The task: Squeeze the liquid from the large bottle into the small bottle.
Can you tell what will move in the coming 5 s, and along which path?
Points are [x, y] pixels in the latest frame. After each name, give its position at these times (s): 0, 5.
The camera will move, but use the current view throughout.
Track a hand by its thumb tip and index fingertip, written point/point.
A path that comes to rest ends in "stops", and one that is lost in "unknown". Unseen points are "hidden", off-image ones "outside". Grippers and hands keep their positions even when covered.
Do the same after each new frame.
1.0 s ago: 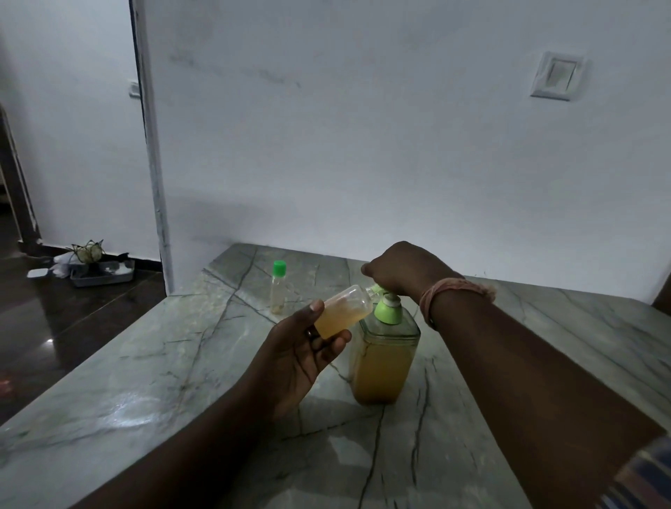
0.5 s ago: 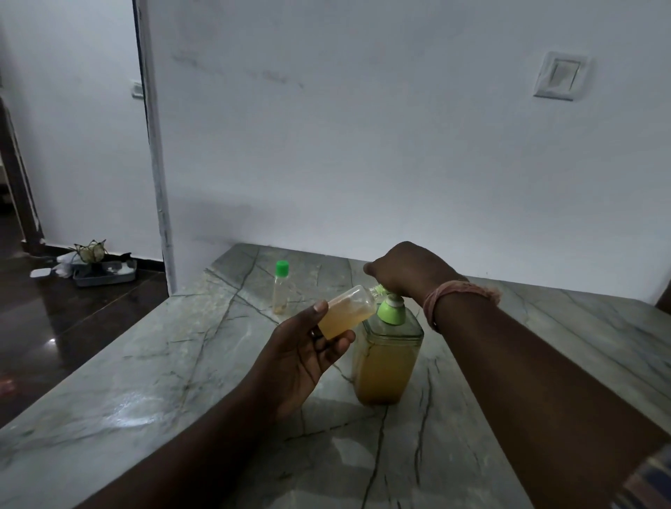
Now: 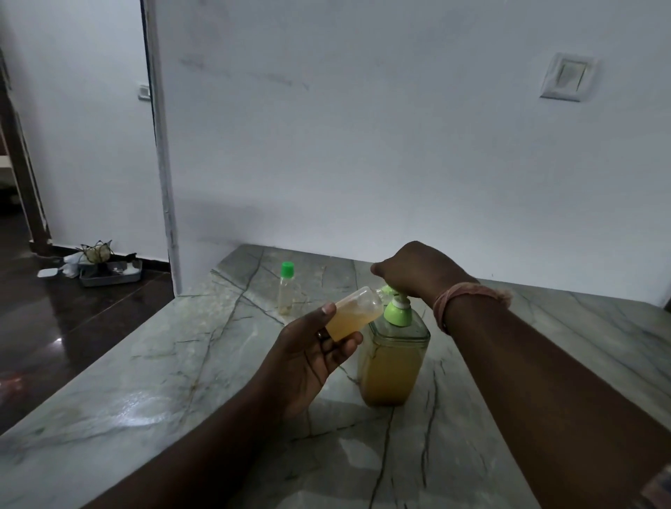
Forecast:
right hand: [379, 266]/[393, 280] [388, 277]/[390, 286]

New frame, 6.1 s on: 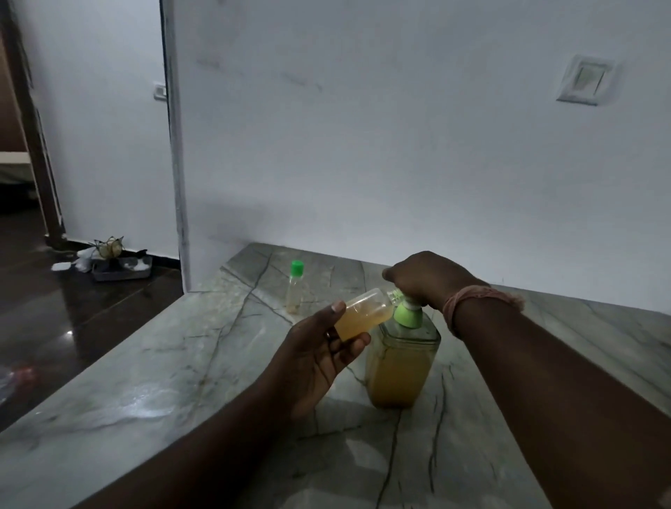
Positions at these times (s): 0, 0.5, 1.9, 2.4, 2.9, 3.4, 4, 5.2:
left hand: [343, 306]/[354, 306] [348, 313]/[356, 306] stops

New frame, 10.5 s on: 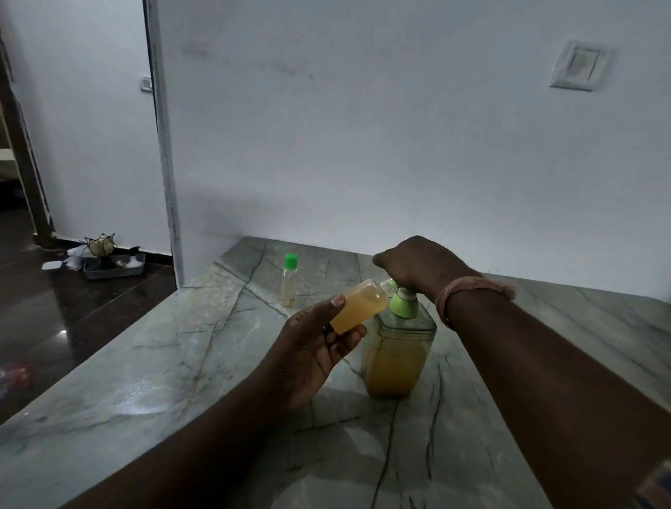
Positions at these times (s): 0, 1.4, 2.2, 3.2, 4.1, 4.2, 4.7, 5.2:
right hand: [384, 260]/[392, 279] [391, 262]/[398, 278] [389, 261]/[391, 278] [396, 266]/[395, 279] [391, 262]/[390, 276] stops

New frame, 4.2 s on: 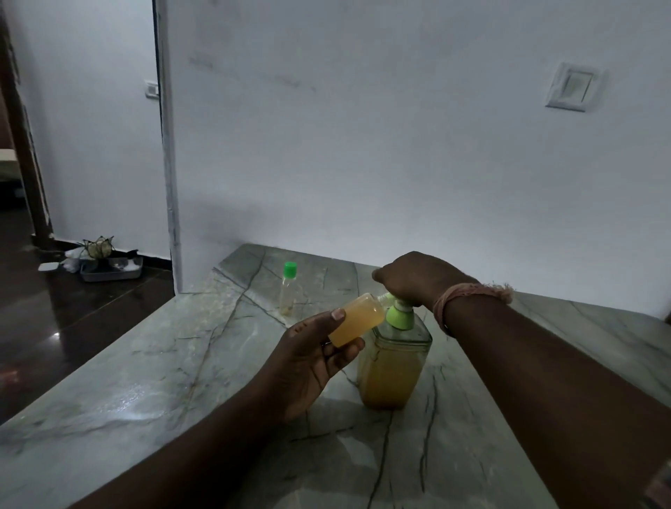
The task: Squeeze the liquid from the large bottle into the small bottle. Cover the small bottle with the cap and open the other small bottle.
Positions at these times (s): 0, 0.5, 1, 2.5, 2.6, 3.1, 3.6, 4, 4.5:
small clear bottle with white cap: [356, 320] [357, 319] [357, 320] [340, 322] [331, 317] [262, 300] [278, 304] [292, 300] [293, 297]
small white cap: hidden hidden hidden hidden hidden [303, 352] [317, 279] [292, 253] [302, 262]
left hand: [345, 316]/[353, 311] [344, 315]/[353, 312] [346, 318]/[352, 312] [332, 324]/[347, 305] [321, 319]/[337, 297] [259, 304]/[264, 290] [276, 307]/[283, 292] [286, 300]/[295, 288] [289, 296]/[299, 284]
right hand: [388, 273]/[394, 291] [386, 276]/[392, 294] [386, 276]/[386, 283] [408, 222]/[397, 253] [392, 201]/[389, 240] [305, 308]/[312, 296] [317, 279]/[323, 270] [296, 253]/[300, 250] [311, 263]/[295, 249]

